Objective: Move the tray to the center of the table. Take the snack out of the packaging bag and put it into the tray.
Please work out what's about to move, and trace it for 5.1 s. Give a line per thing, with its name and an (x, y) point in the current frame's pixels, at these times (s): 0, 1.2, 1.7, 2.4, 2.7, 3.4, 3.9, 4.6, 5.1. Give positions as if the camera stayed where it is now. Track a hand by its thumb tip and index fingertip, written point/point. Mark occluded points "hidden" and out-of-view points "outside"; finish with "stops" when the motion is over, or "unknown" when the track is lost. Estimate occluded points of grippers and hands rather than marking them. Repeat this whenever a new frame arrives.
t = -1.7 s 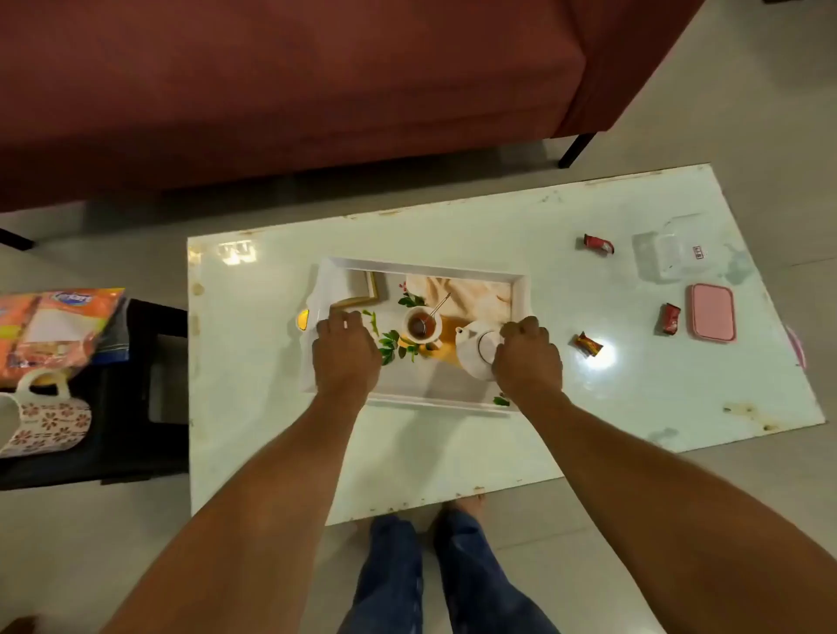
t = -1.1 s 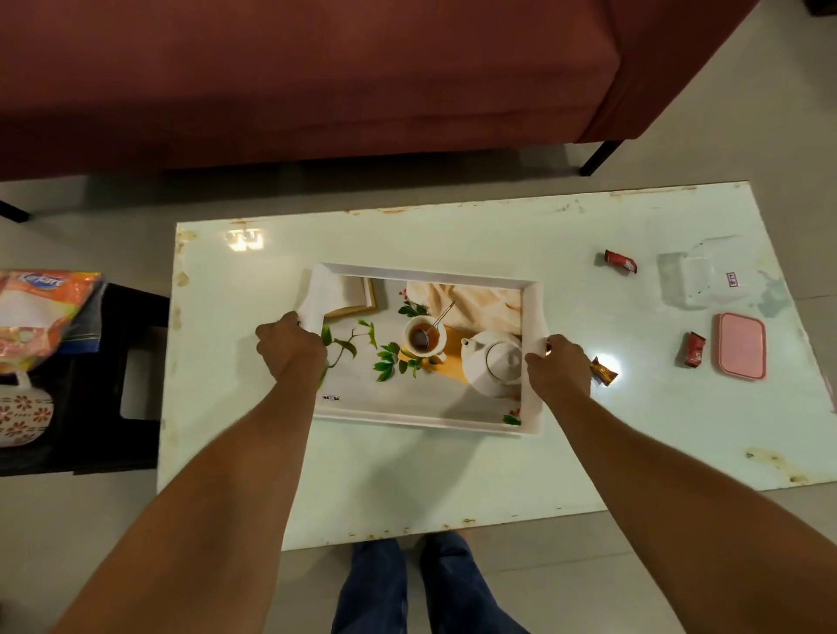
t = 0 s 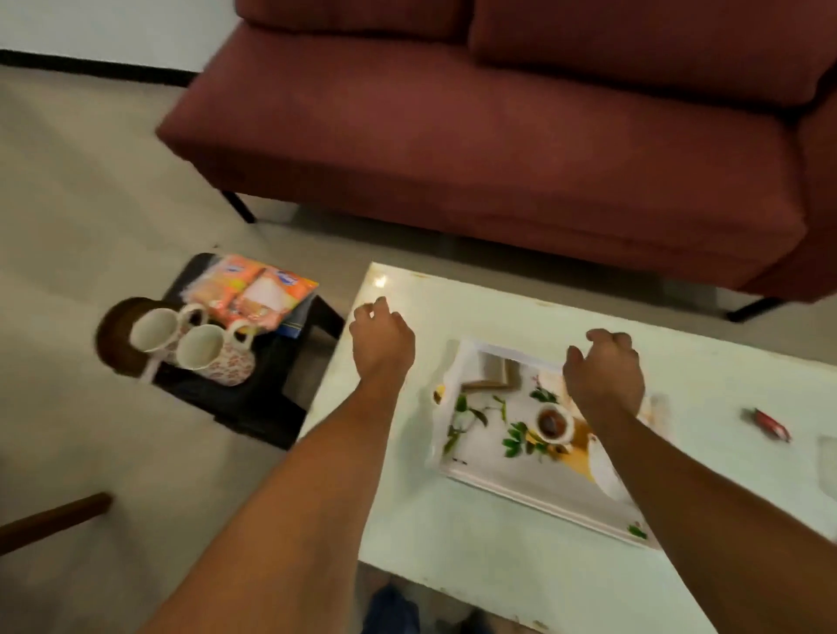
clear zip bag with blue seal: (254, 294) (277, 276) (377, 66) hidden hidden hidden outside outside outside
left hand: (390, 316)/(380, 301) (259, 313)/(240, 268) (367, 58)/(334, 11) unknown
right hand: (576, 352)/(589, 340) (257, 284)/(278, 281) outside unknown

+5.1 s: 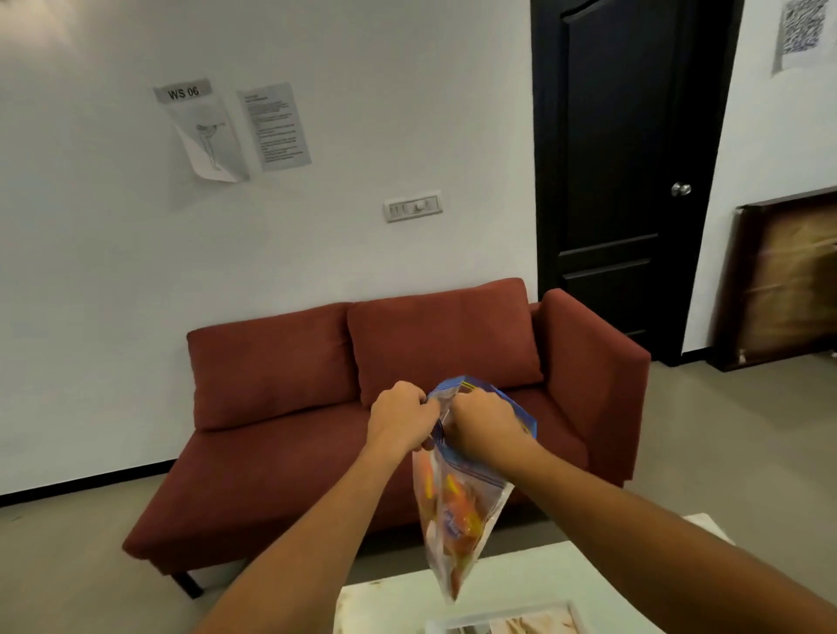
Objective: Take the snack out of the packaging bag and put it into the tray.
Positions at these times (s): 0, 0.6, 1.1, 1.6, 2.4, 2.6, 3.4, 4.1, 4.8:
clear zip bag with blue seal: (464, 486) (413, 490) (401, 497) (396, 540) (442, 576) (441, 575) (414, 563) (422, 587) (450, 558)
orange Kurkure snack packet: hidden hidden (423, 431) (502, 618) outside stops
orange Kurkure snack packet: hidden hidden hidden hidden hidden hidden (448, 497) outside outside
orange Kurkure snack packet: hidden hidden hidden hidden hidden hidden (396, 590) (413, 596) (430, 605)
left hand: (431, 400)/(423, 427) (377, 417)/(374, 443) (362, 452)/(364, 473) (358, 507)/(358, 524) (404, 545)/(401, 571) (412, 536)/(405, 563) (374, 531)/(374, 551) (382, 562)/(381, 586) (406, 522)/(403, 547)
right hand: (443, 417)/(457, 420) (400, 454)/(404, 453) (434, 400)/(452, 409) (522, 613)/(530, 620) (528, 594)/(528, 588) (445, 554)/(442, 564) (458, 484)/(476, 494) outside (435, 581)/(444, 574)

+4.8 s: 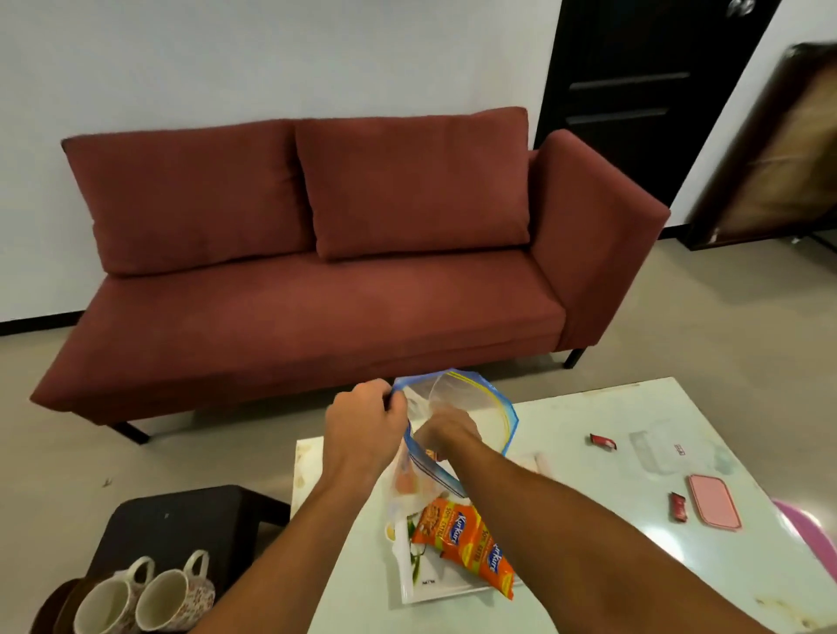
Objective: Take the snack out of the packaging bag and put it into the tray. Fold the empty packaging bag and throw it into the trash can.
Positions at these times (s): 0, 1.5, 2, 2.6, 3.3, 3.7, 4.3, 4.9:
clear zip bag with blue seal: (451, 429) (372, 501) (363, 395) (525, 148) (557, 216) (534, 165) (508, 92) (499, 69)
orange Kurkure snack packet: (413, 471) (441, 496) (410, 559) hidden hidden hidden hidden hidden
left hand: (392, 386)/(388, 415) (322, 466)/(319, 488) (375, 261)/(362, 287) (405, 87)/(430, 135) (411, 174)/(445, 148) (392, 90)/(359, 48) outside (482, 43)/(474, 45)
right hand: (420, 446)/(428, 438) (443, 501)/(457, 514) (430, 395)/(397, 326) (650, 54)/(623, 65) (667, 144)/(664, 129) (675, 110)/(681, 90) (699, 23)/outside outside

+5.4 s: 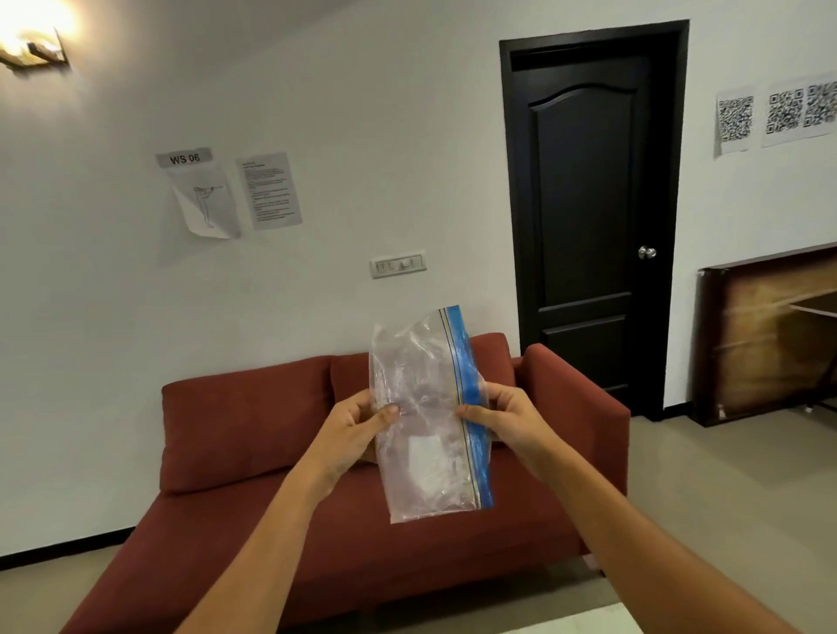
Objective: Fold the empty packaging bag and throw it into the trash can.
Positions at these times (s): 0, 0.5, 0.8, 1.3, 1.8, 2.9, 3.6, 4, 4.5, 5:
clear zip bag with blue seal: (429, 416) (436, 448) (431, 442) (413, 452) (420, 401) (430, 438) (514, 453) (708, 504) outside outside
left hand: (398, 403)/(406, 395) (370, 433)/(387, 437) (374, 414)/(397, 387) (406, 442)/(414, 410) (433, 413)/(405, 377) (394, 401)/(405, 438) (488, 447)/(479, 433) (688, 510)/(676, 504) outside outside
right hand: (459, 408)/(453, 397) (465, 418)/(462, 413) (461, 409)/(460, 405) (451, 397)/(439, 347) (426, 406)/(425, 393) (440, 420)/(432, 406) (523, 455)/(528, 448) (732, 519)/(738, 516) outside outside

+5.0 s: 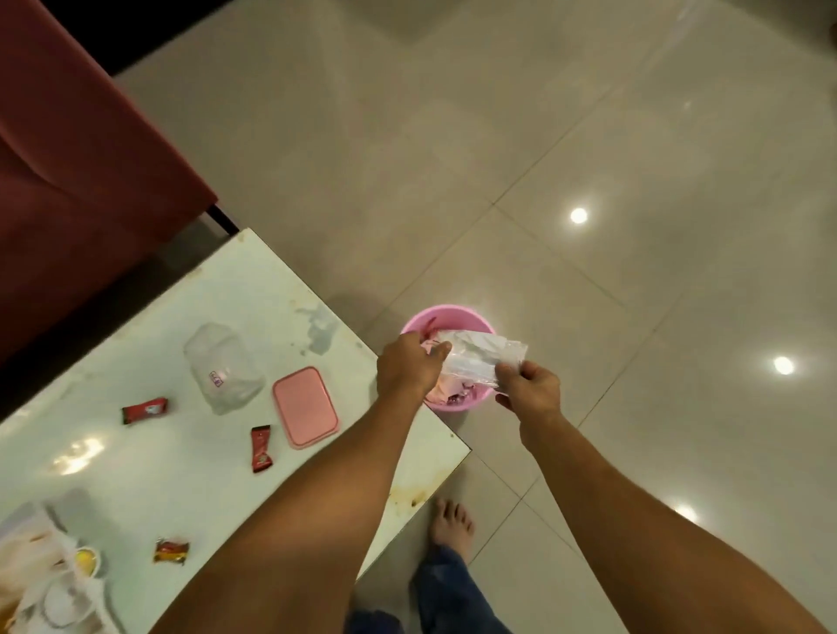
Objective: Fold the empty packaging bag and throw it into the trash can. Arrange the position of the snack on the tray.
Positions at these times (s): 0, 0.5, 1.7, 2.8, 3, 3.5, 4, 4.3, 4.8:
clear zip bag with blue seal: (477, 358) (452, 362) hidden hidden hidden hidden hidden hidden hidden
orange Kurkure snack packet: hidden hidden outside outside (11, 545) (26, 544) outside stops
left hand: (448, 343)/(429, 345) (416, 325)/(409, 318) outside outside outside outside/(8, 575) outside outside outside
right hand: (500, 371)/(498, 367) (481, 369)/(502, 375) outside outside/(12, 541) (13, 549)/(35, 522) (22, 541)/(52, 508) outside outside (35, 626)/(71, 580)

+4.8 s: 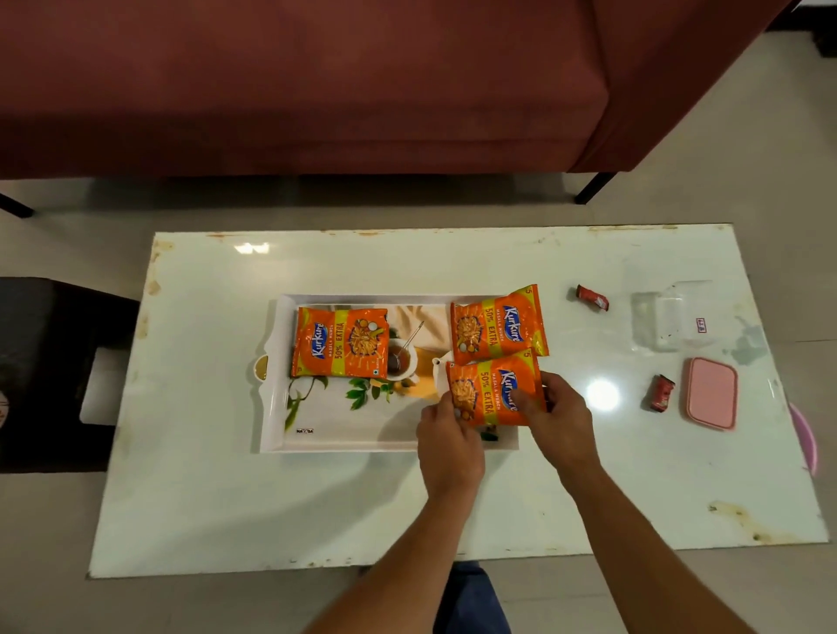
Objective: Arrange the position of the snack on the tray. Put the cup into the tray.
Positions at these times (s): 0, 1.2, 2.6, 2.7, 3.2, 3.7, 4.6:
orange Kurkure snack packet: (340, 342) (354, 336) (470, 364) (450, 366) stops
left hand: (460, 407)/(455, 388) (313, 338)/(313, 329) (404, 351)/(394, 324) (368, 329)/(361, 298) unknown
right hand: (514, 388)/(527, 376) (364, 337)/(374, 342) (499, 336)/(506, 334) (453, 319)/(450, 318) outside outside outside

